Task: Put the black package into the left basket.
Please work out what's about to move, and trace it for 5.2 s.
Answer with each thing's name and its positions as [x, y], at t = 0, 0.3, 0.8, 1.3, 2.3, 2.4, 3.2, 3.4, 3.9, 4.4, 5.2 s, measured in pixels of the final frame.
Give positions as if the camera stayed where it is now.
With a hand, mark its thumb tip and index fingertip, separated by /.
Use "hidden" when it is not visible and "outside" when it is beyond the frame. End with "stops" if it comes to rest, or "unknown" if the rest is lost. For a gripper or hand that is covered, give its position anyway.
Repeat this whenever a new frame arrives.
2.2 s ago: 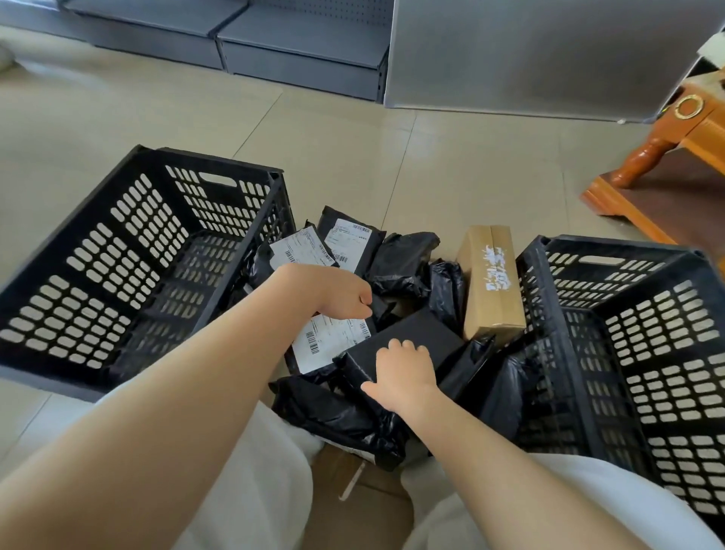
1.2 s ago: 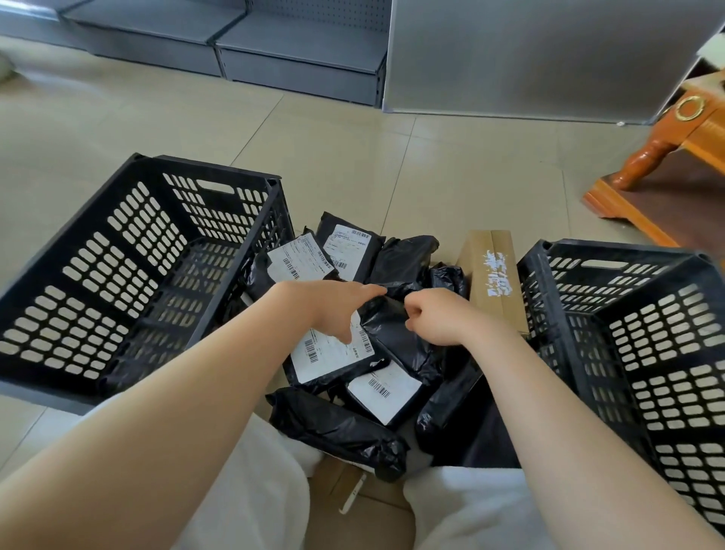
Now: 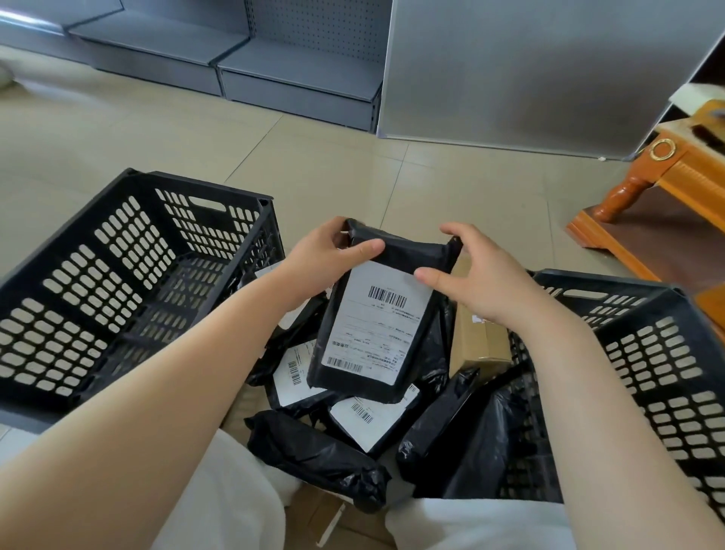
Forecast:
black package with white label: [379, 315] [362, 296] [406, 234] [391, 211] [218, 167] [191, 175] [171, 267] [185, 283] [203, 300] [213, 308] [171, 305]
left hand: [380, 241]/[370, 234] [386, 251]/[392, 225] [356, 222]/[322, 207] [379, 216]/[373, 231] [192, 185]/[204, 171] [163, 191]/[177, 177] [133, 278]/[135, 273] [148, 291]/[152, 287] [180, 310]/[185, 304] [206, 334]/[206, 334] [223, 245]/[230, 256]
right hand: [414, 270]/[441, 219] [397, 290]/[412, 254] [442, 230]/[452, 251] [395, 238]/[386, 234] [324, 246]/[339, 251] [290, 277]/[304, 258] [184, 323]/[199, 305] [169, 344]/[186, 330] [154, 382]/[174, 360] [156, 384]/[173, 364] [192, 328]/[217, 299]

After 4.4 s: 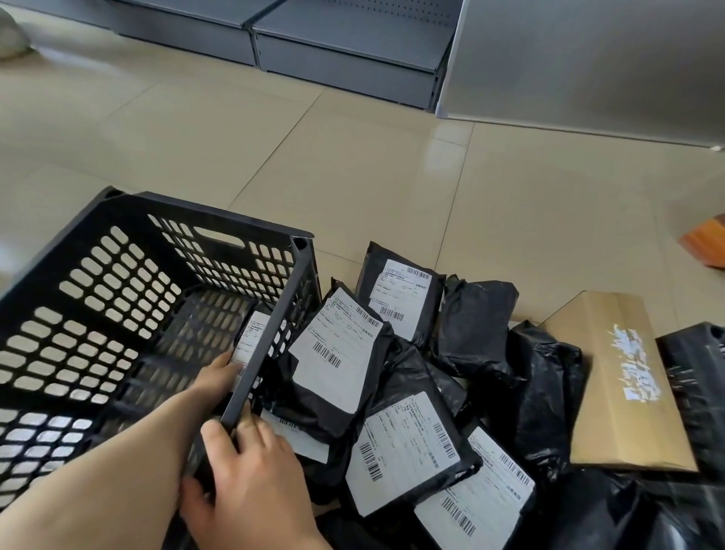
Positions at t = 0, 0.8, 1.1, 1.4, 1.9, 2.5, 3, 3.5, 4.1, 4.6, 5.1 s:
black package with white label: [250, 339] [228, 375] stops
black package with white label: [333, 358] [333, 358] [333, 358] [333, 358] [355, 381] [362, 352] [501, 329] [490, 277] [260, 292] [172, 314] [182, 335]
left hand: [241, 366]/[240, 362] [274, 275]/[280, 286] [361, 286]/[356, 267] [345, 349]/[324, 316] [318, 357]/[307, 352] [318, 330]/[319, 331] [421, 311]/[420, 318] [402, 253]/[408, 282] [197, 329]/[209, 316] [131, 359]/[147, 358] [129, 353]/[131, 359]
right hand: [179, 501]/[204, 457] [238, 444]/[271, 373] [397, 409]/[411, 338] [537, 381]/[527, 327] [551, 348]/[551, 312] [532, 353]/[540, 318] [537, 350]/[555, 344] [515, 306]/[504, 313] [337, 375]/[348, 328] [193, 414]/[225, 344] [198, 426]/[235, 346]

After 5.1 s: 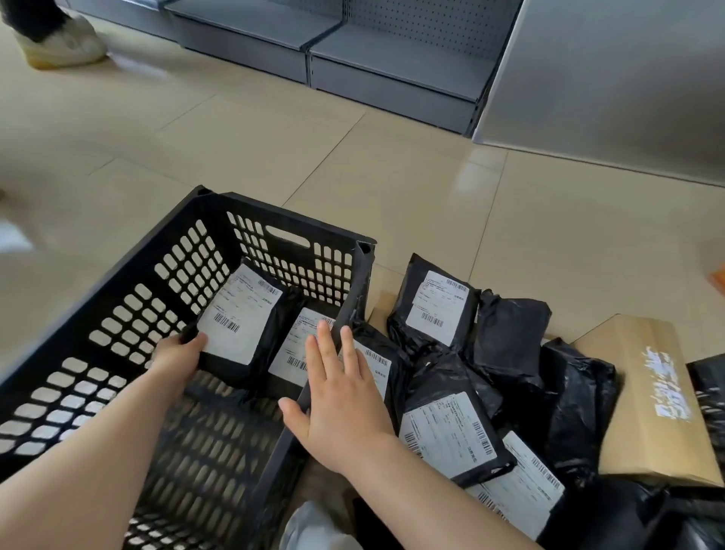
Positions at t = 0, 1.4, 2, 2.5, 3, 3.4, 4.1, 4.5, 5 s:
black package with white label: [244, 321] [254, 325] [254, 321] [260, 324] stops
black package with white label: [374, 372] [374, 372] [374, 372] [374, 372] [374, 372] [374, 372] [368, 399] [379, 398] [411, 382]
left hand: [203, 332]/[201, 338] [261, 360]/[257, 332] [273, 329]/[259, 309] [346, 303]/[339, 278] [423, 356]/[398, 320] [355, 375]/[348, 372] [367, 399]/[353, 396] [360, 378]/[376, 384] [414, 353]/[431, 361]
right hand: [285, 394]/[314, 330] [286, 396]/[316, 340] [288, 393]/[311, 335] [399, 383]/[422, 312] [561, 404]/[579, 341] [549, 411]/[552, 352] [565, 400]/[578, 348] [554, 400]/[567, 355] [544, 426]/[548, 384]

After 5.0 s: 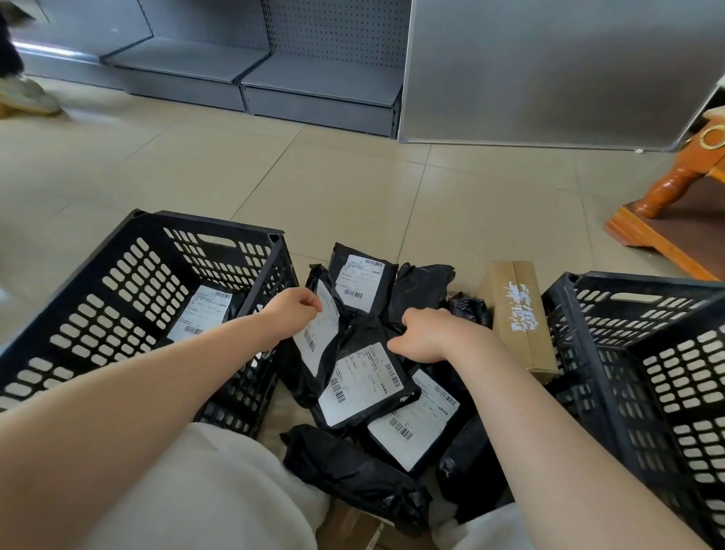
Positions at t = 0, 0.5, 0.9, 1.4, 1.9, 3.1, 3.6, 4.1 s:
black package with white label: [314, 333] [357, 296] [358, 288] [326, 282] [238, 290] [177, 414] [182, 428] [189, 426]
left hand: [306, 308]/[320, 311] [325, 282]/[329, 271] [325, 278]/[334, 247] [301, 287]/[309, 268] [221, 303]/[221, 292] [163, 430]/[160, 405] [176, 440]/[178, 428] [212, 415]/[193, 380]
right hand: [391, 338]/[407, 314] [386, 290]/[420, 294] [381, 295]/[391, 303] [364, 289]/[357, 287] [283, 309]/[291, 299] [246, 375]/[223, 330] [247, 375]/[222, 329] [245, 381]/[224, 327]

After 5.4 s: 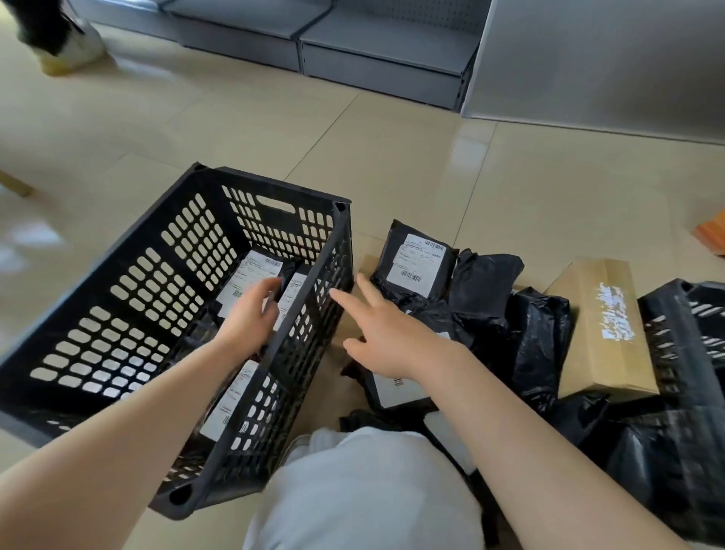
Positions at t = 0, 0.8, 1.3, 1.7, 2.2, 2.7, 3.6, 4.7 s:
black package with white label: [406, 376] [420, 368] [426, 370] [437, 359] [457, 298] [454, 277] [376, 273] [195, 337]
left hand: [274, 301]/[279, 279] [379, 342]/[366, 320] [390, 347]/[382, 346] [399, 341]/[402, 340] [402, 303]/[408, 293] [399, 299]/[387, 268] [335, 275]/[343, 275] [163, 340]/[158, 338]
right hand: [350, 337]/[331, 284] [498, 340]/[491, 285] [507, 346]/[494, 315] [508, 347]/[500, 309] [496, 315]/[517, 354] [463, 278]/[470, 276] [396, 276]/[391, 277] [294, 350]/[286, 317]

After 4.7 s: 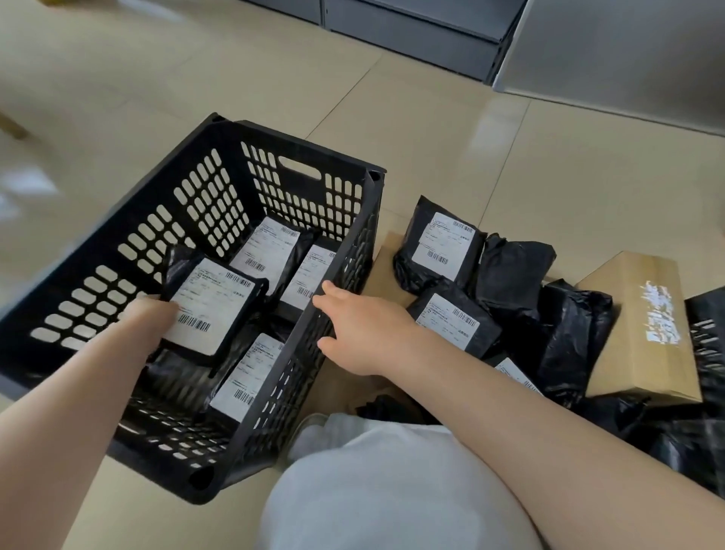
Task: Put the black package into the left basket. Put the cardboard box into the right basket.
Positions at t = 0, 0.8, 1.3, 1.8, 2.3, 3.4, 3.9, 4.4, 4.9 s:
black package with white label: [208, 306] [204, 345] [203, 340] [205, 340] [232, 355] stops
brown cardboard box: [646, 328] [646, 328] [646, 328] [646, 328] [646, 328] [646, 328] [654, 325] [650, 325] [684, 284]
left hand: [174, 307]/[167, 304] [167, 346]/[159, 337] [230, 356]/[230, 329] [232, 349]/[230, 329] [280, 264]/[272, 255] [425, 324]/[410, 299] [408, 355]/[390, 330] [412, 346]/[396, 316] [433, 324]/[417, 296]
right hand: [326, 330]/[315, 293] [326, 334]/[317, 295] [328, 339]/[317, 295] [334, 337]/[319, 292] [362, 335]/[346, 281] [578, 354]/[577, 322] [616, 357]/[663, 330] [621, 362]/[690, 337] [665, 311]/outside

